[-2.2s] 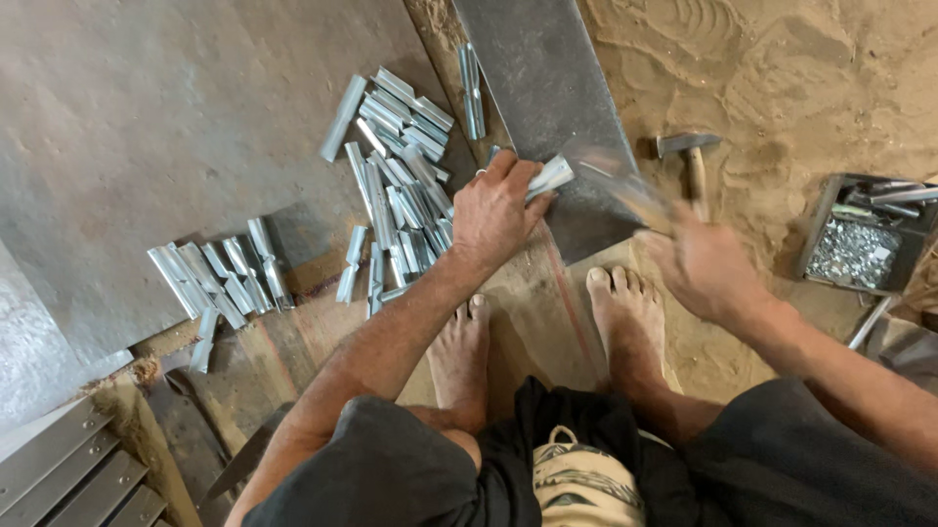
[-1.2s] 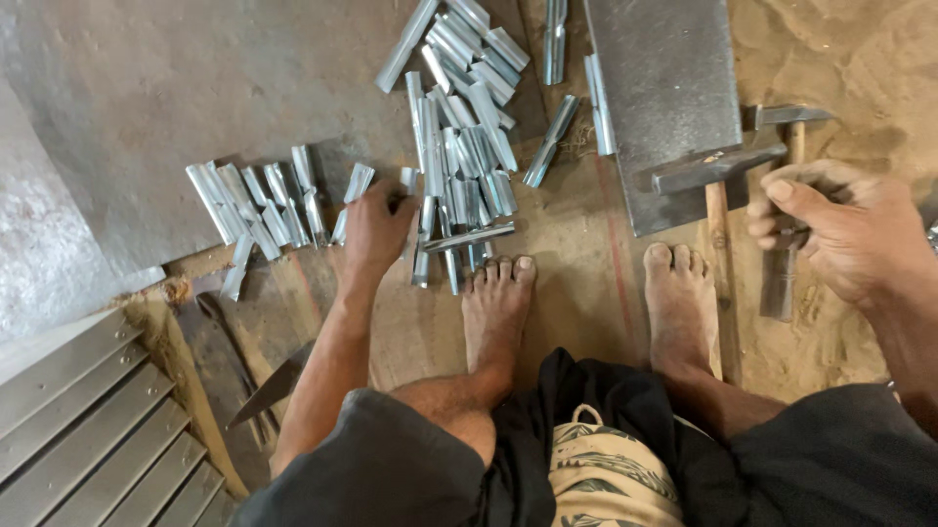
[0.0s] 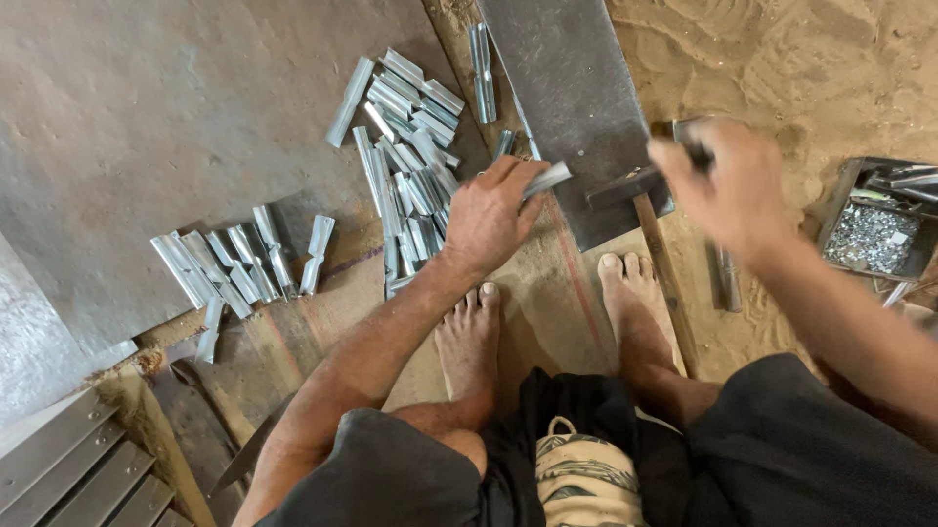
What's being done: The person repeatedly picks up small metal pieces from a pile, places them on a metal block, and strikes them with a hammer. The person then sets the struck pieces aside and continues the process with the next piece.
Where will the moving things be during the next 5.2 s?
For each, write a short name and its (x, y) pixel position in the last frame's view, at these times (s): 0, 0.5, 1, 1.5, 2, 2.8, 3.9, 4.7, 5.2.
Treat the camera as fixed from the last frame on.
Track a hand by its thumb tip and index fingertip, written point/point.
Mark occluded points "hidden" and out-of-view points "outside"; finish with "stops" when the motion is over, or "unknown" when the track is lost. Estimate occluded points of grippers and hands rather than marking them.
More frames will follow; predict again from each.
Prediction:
large wooden-handled hammer: (651, 231) (689, 227) (641, 219) (685, 189) (683, 179) (677, 180) (671, 187) (649, 243) (649, 243)
silver metal hinge piece: (539, 181) (555, 186) (552, 188) (545, 160) (562, 159) (564, 159) (564, 160) (529, 148) (507, 127)
left hand: (539, 196)/(537, 169) (559, 205)/(552, 178) (555, 202)/(552, 174) (553, 181)/(544, 152) (562, 181)/(561, 145) (565, 181)/(558, 150) (563, 181)/(554, 153) (515, 153)/(536, 123) (506, 152)/(522, 138)
right hand: (651, 161)/(684, 179) (705, 259)/(734, 269) (667, 253)/(697, 248) (700, 236)/(720, 246) (693, 228)/(724, 238) (680, 223)/(711, 221) (698, 219)/(700, 259) (677, 240)/(657, 261) (656, 141)/(649, 141)

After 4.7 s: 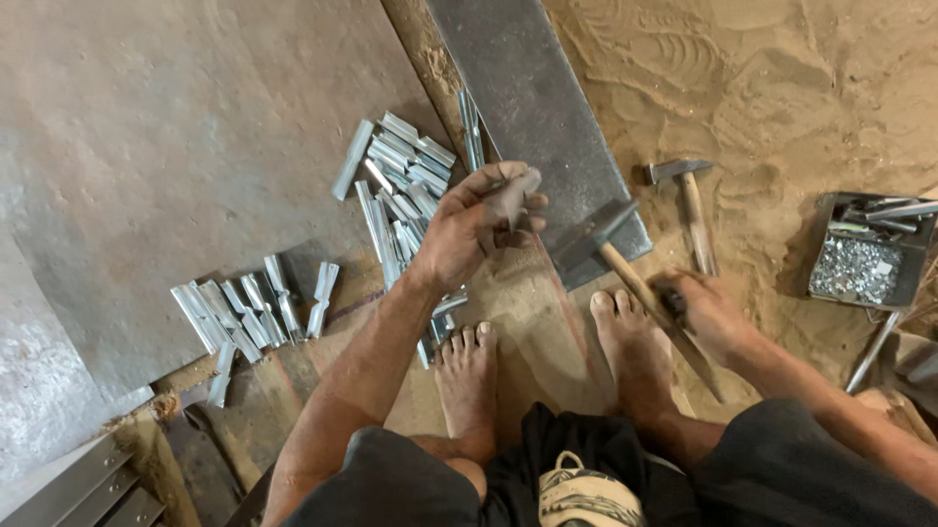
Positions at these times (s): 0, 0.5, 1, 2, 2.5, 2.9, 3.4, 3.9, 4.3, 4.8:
large wooden-handled hammer: (627, 274) (627, 274) (627, 274) (617, 254) (667, 218) (621, 224) (632, 212) (654, 225) (643, 221) (611, 218)
silver metal hinge piece: (511, 199) (491, 181) (502, 184) (537, 231) (541, 207) stops
left hand: (500, 203)/(519, 175) (491, 203)/(507, 189) (499, 213)/(503, 189) (539, 246)/(533, 216) (545, 225)/(537, 194) (546, 226)/(539, 199) (546, 226)/(539, 199) (546, 226)/(538, 199) stops
right hand: (666, 275)/(649, 296) (632, 187)/(626, 187) (632, 211)/(645, 214) (642, 285)/(668, 283) (691, 264)/(712, 273) (660, 265)/(686, 273) (669, 261)/(691, 264) (669, 266)/(688, 268) (661, 264)/(680, 262) (644, 264)/(679, 266)

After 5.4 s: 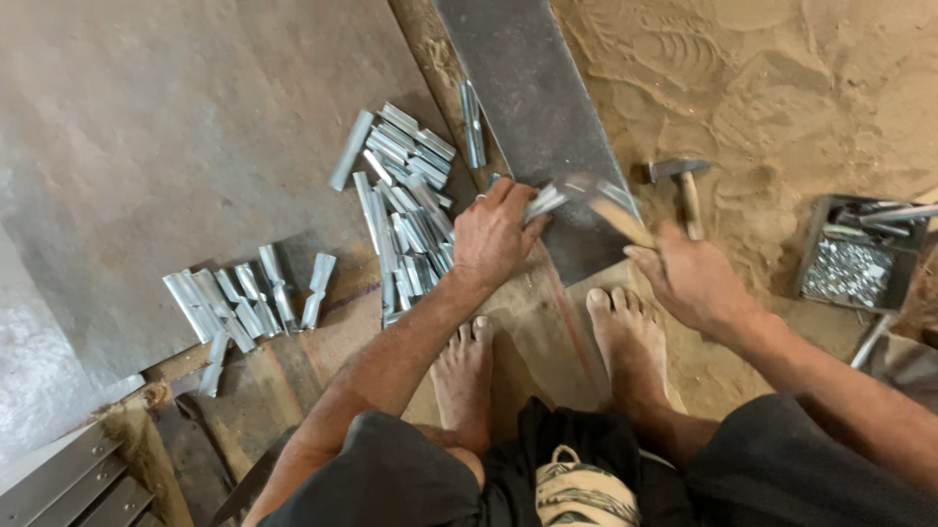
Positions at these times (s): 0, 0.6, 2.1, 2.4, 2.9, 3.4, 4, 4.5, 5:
large wooden-handled hammer: (619, 218) (628, 262) (628, 262) (628, 262) (674, 268) (612, 256) (660, 230) (646, 221) (618, 221)
silver metal hinge piece: (541, 202) (251, 290) stops
silver metal hinge piece: hidden hidden (443, 282) (446, 287) (530, 220) (534, 233) (535, 201) stops
left hand: (542, 222)/(529, 194) (333, 281)/(314, 270) (456, 298)/(429, 271) (453, 295)/(437, 295) (531, 242)/(529, 199) (536, 247)/(529, 220) (540, 218)/(530, 185) (548, 220)/(538, 189) (545, 219)/(538, 188)
right hand: (655, 250)/(667, 243) (678, 228)/(666, 248) (559, 194)/(556, 186) (655, 237)/(658, 234) (699, 306)/(716, 308) (653, 299)/(674, 288) (690, 282)/(711, 282) (675, 274)/(697, 270) (666, 272)/(688, 263)

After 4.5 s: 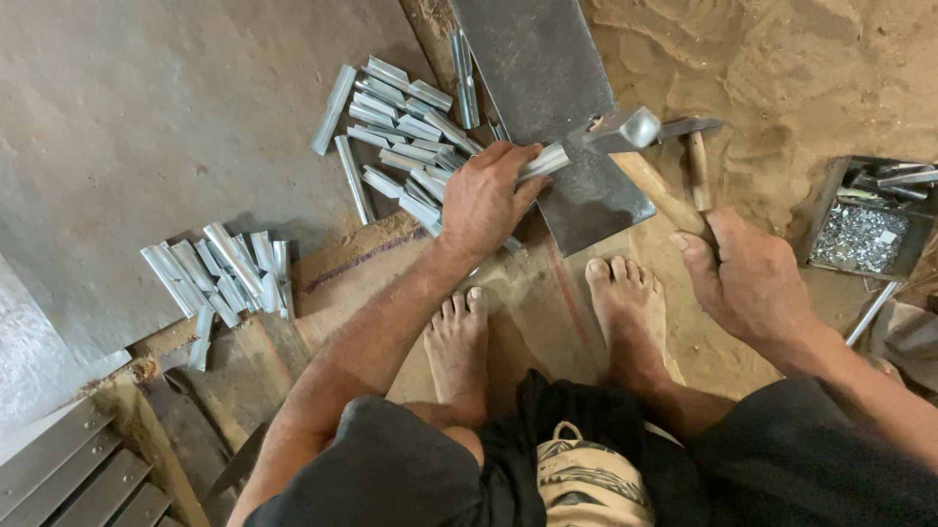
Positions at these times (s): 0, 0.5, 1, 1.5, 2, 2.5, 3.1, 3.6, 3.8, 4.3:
large wooden-handled hammer: (654, 183) (623, 183) (626, 175) (649, 191) (652, 159) (661, 193) (640, 211) stops
silver metal hinge piece: (539, 162) (535, 167) (541, 163) (540, 167) (529, 166) (382, 196) (401, 165) (411, 159) (440, 169) (522, 175)
left hand: (547, 184)/(536, 149) (544, 183)/(536, 148) (546, 185)/(534, 152) (550, 187)/(535, 157) (532, 178)/(514, 147) (383, 193)/(394, 164) (425, 200)/(420, 178) (409, 176)/(412, 155) (440, 193)/(433, 173) (527, 196)/(518, 161)
right hand: (680, 240)/(703, 236) (670, 238)/(694, 229) (671, 235)/(694, 219) (681, 234)/(677, 261) (662, 208)/(677, 227) (683, 237)/(689, 272) (716, 195)/(695, 189) (594, 90)/(601, 96) (511, 133)/(532, 115) (644, 257)/(682, 258)

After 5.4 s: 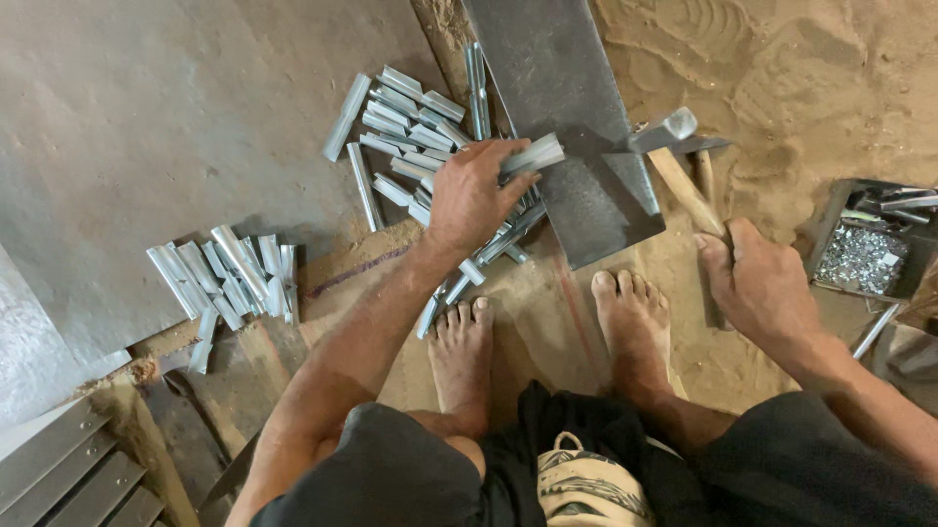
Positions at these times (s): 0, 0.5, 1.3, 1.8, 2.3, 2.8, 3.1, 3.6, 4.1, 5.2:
large wooden-handled hammer: (682, 184) (653, 177) (650, 180) (620, 176) (621, 173) (616, 179) (635, 220) (643, 256) (643, 256) (652, 254)
silver metal hinge piece: (531, 157) (541, 156) (543, 156) (544, 157) (544, 158) (538, 163) (313, 218) (262, 263) stops
silver metal hinge piece: (363, 186) (363, 186) (363, 186) (363, 186) (363, 186) (363, 186) (363, 186) (348, 181) (373, 175) (541, 213)
left hand: (534, 179)/(523, 145) (540, 179)/(533, 145) (539, 179)/(534, 147) (543, 179)/(532, 152) (543, 183)/(528, 157) (541, 180)/(525, 154) (330, 223)/(297, 203) (372, 172)/(342, 156) (382, 185)/(371, 161) (543, 229)/(538, 198)
right hand: (706, 243)/(730, 250) (676, 231)/(708, 231) (664, 230)/(696, 226) (652, 232)/(686, 234) (656, 232)/(683, 249) (654, 217)/(664, 220) (644, 254)/(655, 290) (617, 303)/(596, 294) (608, 172)/(603, 166) (657, 309)/(682, 300)

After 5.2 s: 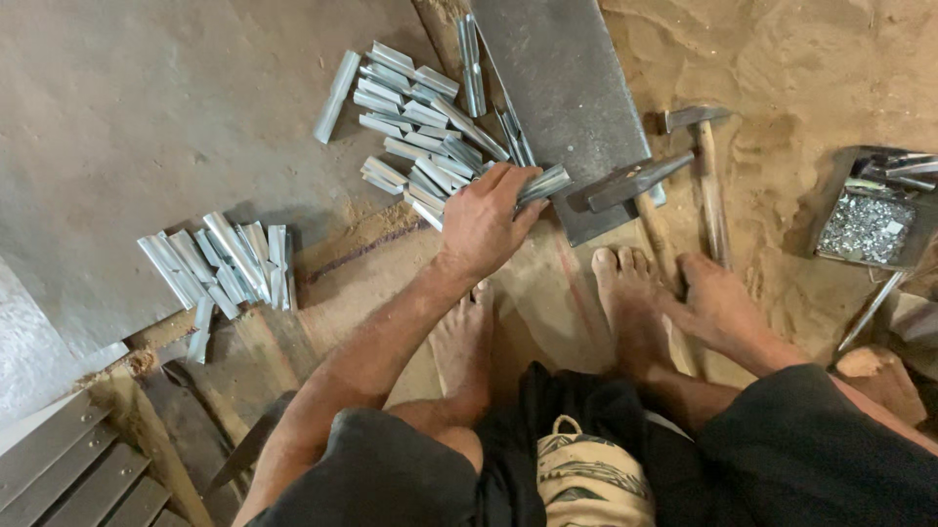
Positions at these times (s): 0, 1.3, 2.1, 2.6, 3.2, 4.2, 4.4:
large wooden-handled hammer: (654, 230) (691, 161) (663, 176) (631, 176) (638, 187) (617, 222) (629, 229)
silver metal hinge piece: (541, 184) (551, 154) (555, 156) (550, 162) (557, 163) (455, 140) (477, 142)
left hand: (542, 205)/(536, 174) (547, 180)/(540, 140) (548, 179)/(547, 144) (551, 185)/(544, 148) (555, 184)/(544, 151) (459, 157)/(472, 118) (483, 157)/(507, 142)
right hand: (658, 286)/(683, 276) (713, 221)/(731, 224) (682, 224)/(709, 214) (678, 230)/(700, 217) (675, 220)/(690, 215) (637, 269)/(649, 297) (703, 229)/(685, 216)

